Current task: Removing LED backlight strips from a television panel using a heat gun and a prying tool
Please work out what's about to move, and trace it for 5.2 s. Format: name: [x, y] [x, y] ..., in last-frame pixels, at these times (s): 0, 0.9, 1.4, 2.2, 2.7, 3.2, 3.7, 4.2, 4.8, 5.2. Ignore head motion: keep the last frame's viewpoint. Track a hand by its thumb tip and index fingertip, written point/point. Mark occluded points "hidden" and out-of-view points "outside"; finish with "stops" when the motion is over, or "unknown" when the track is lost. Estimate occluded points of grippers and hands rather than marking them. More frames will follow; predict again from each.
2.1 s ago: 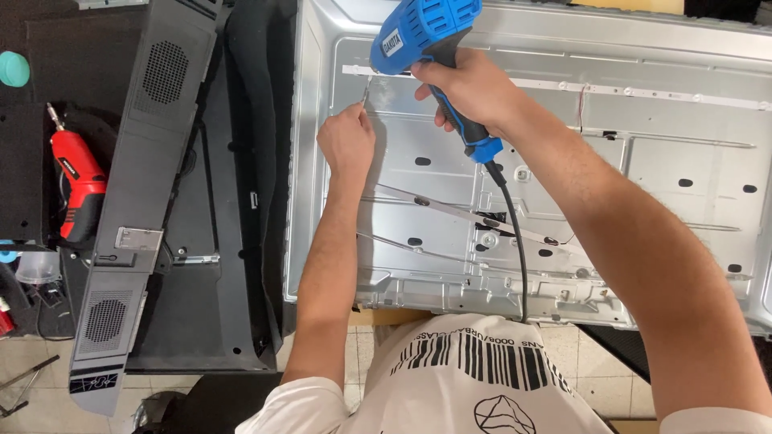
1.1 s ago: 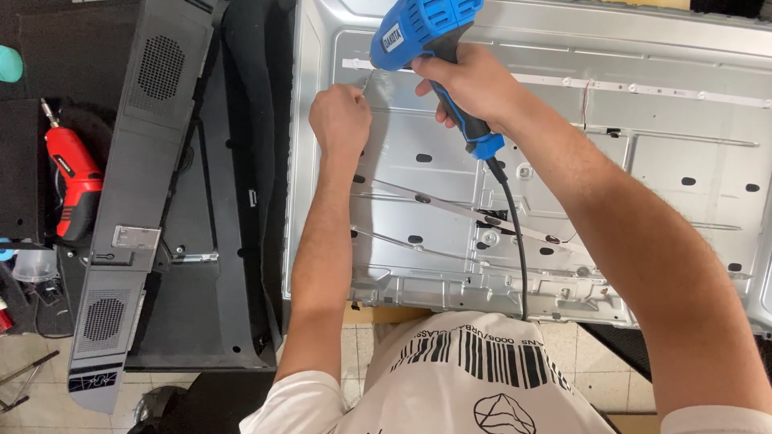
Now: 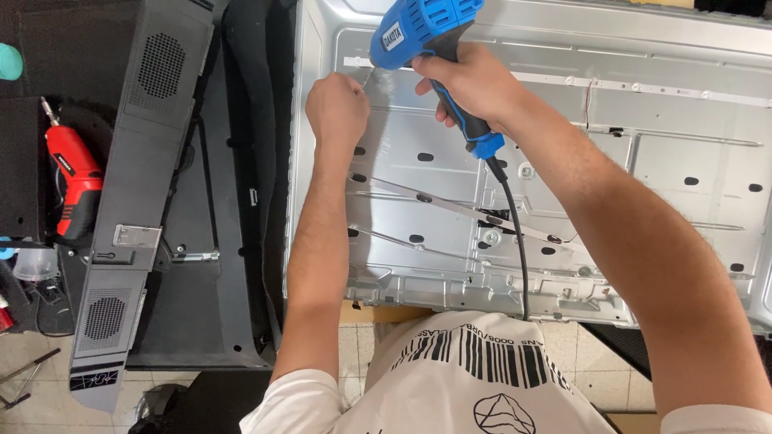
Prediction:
blue Dakota heat gun: [433, 42] [437, 43] [439, 41] [439, 42] [471, 37] [555, 65] [554, 68] [556, 66] [548, 67] [542, 66]
thin metal prying tool: [367, 80] [364, 85] [363, 79] [364, 76] [369, 98] [400, 89] [405, 90] stops
left hand: [360, 92]/[365, 104] [357, 105]/[361, 110] [349, 98]/[356, 115] [348, 93]/[356, 107] [364, 105]/[374, 101] [382, 108]/[390, 103] [390, 103]/[378, 119] [390, 108]/[396, 101] [395, 111]/[403, 100] [392, 105]/[401, 108]
right hand: [417, 61]/[416, 72] [422, 61]/[420, 72] [423, 61]/[419, 70] [422, 61]/[422, 74] [453, 59]/[447, 69] [532, 88]/[524, 100] [532, 92]/[523, 104] [534, 90]/[521, 100] [526, 90]/[517, 102] [521, 90]/[511, 102]

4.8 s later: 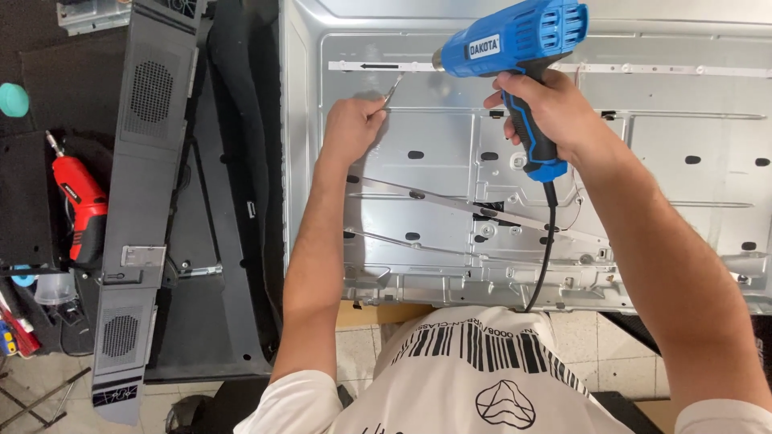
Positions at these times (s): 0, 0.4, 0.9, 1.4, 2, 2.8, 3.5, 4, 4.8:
white LED backlight strip: [579, 68] [579, 68] [579, 68] [579, 68] [579, 68] [570, 66] stops
left hand: [381, 112]/[388, 100] [377, 106]/[386, 108] [357, 95]/[348, 86] [373, 111]/[357, 120] [372, 105]/[356, 116] [353, 95]/[353, 79] [382, 110]/[377, 124] [367, 98]/[358, 98] [356, 88]/[361, 85]

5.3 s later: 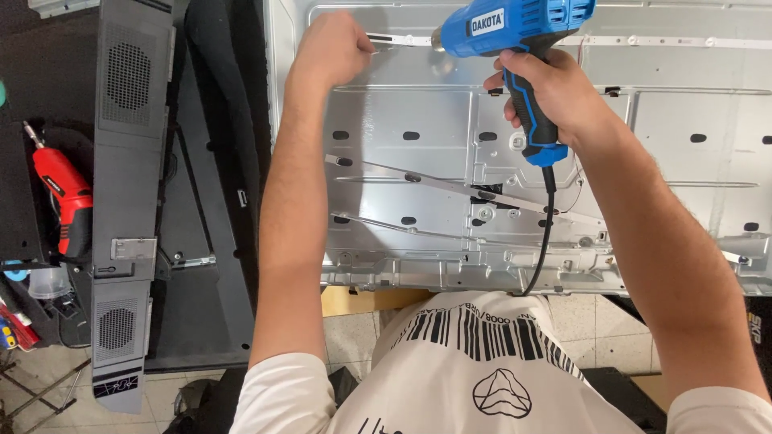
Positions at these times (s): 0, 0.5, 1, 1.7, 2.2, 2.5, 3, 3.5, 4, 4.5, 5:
blue Dakota heat gun: [523, 34] [575, 28] [627, 40] [620, 50] [627, 46] [635, 53] [695, 116] [769, 117] [694, 102] outside [683, 32]
thin metal prying tool: [379, 52] [436, 63] [450, 65] [450, 66] [451, 66] [454, 73] [468, 51] [470, 62] [458, 71] stops
white LED backlight strip: [573, 40] [535, 40] stops
left hand: [352, 58]/[371, 59] [422, 81]/[429, 81] [437, 85]/[444, 78] [427, 78]/[420, 96] [433, 87]/[441, 79] [442, 96]/[447, 87] [449, 74]/[459, 64] [460, 92]/[459, 76] [446, 92]/[447, 83] [444, 84]/[454, 80] [443, 81]/[450, 77]
right hand: [504, 58]/[498, 72] [557, 51]/[542, 65] [605, 64]/[587, 76] [593, 74]/[576, 87] [601, 70]/[585, 84] [611, 80]/[591, 90] [668, 154]/[651, 139] [740, 157]/[704, 140] [670, 136]/[647, 124] outside [655, 63]/[632, 79]

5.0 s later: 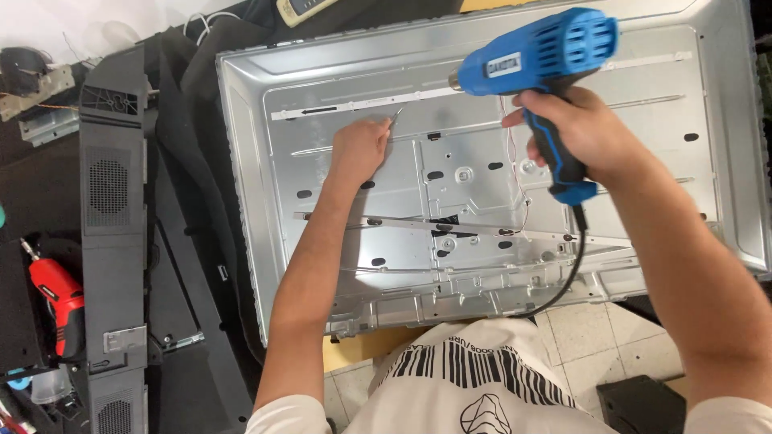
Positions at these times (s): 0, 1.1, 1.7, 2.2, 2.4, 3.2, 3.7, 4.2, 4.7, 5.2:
blue Dakota heat gun: [540, 70] [514, 72] stops
white LED backlight strip: [446, 92] [446, 92] [446, 92] [427, 98] stops
left hand: [382, 130]/[389, 126] [388, 132]/[386, 139] [398, 139]/[398, 130] [388, 125]/[388, 137] [386, 124]/[387, 136] [379, 140]/[379, 139] [380, 126]/[380, 133] [380, 124]/[382, 131] stops
right hand: [524, 97]/[517, 111] [500, 96]/[493, 109] stops

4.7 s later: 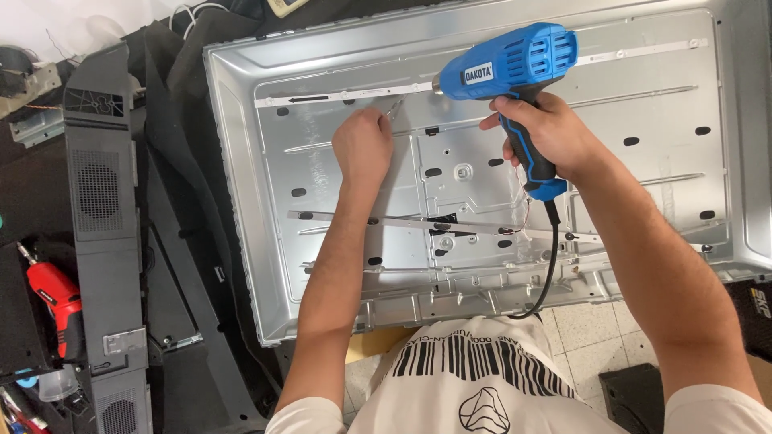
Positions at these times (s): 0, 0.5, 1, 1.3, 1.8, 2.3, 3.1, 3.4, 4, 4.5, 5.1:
blue Dakota heat gun: [513, 76] [514, 75] [516, 74] [516, 76] [516, 76] [520, 75] [563, 69] [585, 70] [587, 70] [588, 72] [586, 78]
thin metal prying tool: [392, 108] [393, 107] [394, 106] [394, 112] [401, 113] [403, 108] [433, 105] [447, 102] [454, 101] [451, 109] [442, 111]
white LED backlight strip: [426, 87] [427, 87] [428, 86] [428, 86] [429, 87] [432, 85] [465, 80] [482, 78] stops
left hand: [379, 119]/[381, 127] [379, 117]/[380, 126] [380, 115]/[381, 123] [379, 123]/[379, 131] [396, 126]/[393, 134] [393, 123]/[392, 131] [423, 117]/[418, 125] [436, 116]/[429, 124] [448, 112]/[441, 126] [443, 128]/[435, 142] [432, 128]/[424, 142]
right hand: [495, 101]/[490, 113] [497, 99]/[490, 112] [499, 101]/[491, 112] [498, 100]/[491, 113] [499, 101]/[491, 112] [504, 99]/[496, 111] [543, 93]/[531, 107] [568, 94]/[551, 106] [569, 93]/[552, 106] [573, 97]/[553, 108] [568, 101]/[548, 112]

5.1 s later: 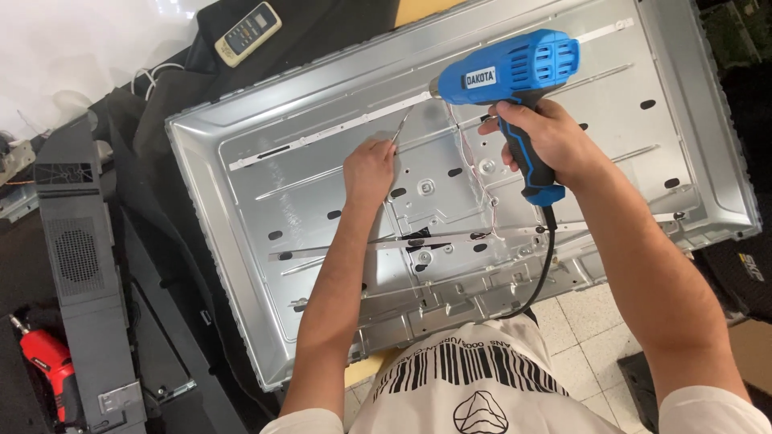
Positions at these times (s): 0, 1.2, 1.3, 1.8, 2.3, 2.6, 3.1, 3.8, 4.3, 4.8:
blue Dakota heat gun: [514, 82] [511, 77] [513, 77] [519, 73] [515, 73] [516, 73] [513, 72] [512, 73] [515, 73] [568, 72]
thin metal prying tool: [399, 128] [409, 118] [411, 117] [411, 113] [413, 107] [415, 104] [414, 102] [416, 100] [417, 99] [426, 111]
white LED backlight strip: [425, 96] [427, 92] [429, 92] [436, 89] [431, 90] [432, 90] [430, 90] [429, 90] [431, 90] [450, 85]
left hand: [392, 146]/[387, 160] [400, 133]/[398, 146] [402, 133]/[400, 147] [403, 126]/[402, 138] [402, 123]/[401, 131] [402, 121]/[402, 128] [398, 121]/[402, 125] [398, 117]/[403, 120] [386, 119]/[398, 117] [415, 126]/[413, 139]
right hand: [499, 106]/[489, 117] [498, 101]/[490, 112] [499, 101]/[493, 112] [502, 98]/[497, 109] [497, 96]/[492, 108] [498, 96]/[493, 108] [496, 97]/[491, 109] [495, 99]/[491, 110] [502, 98]/[495, 110] [552, 98]/[538, 107]

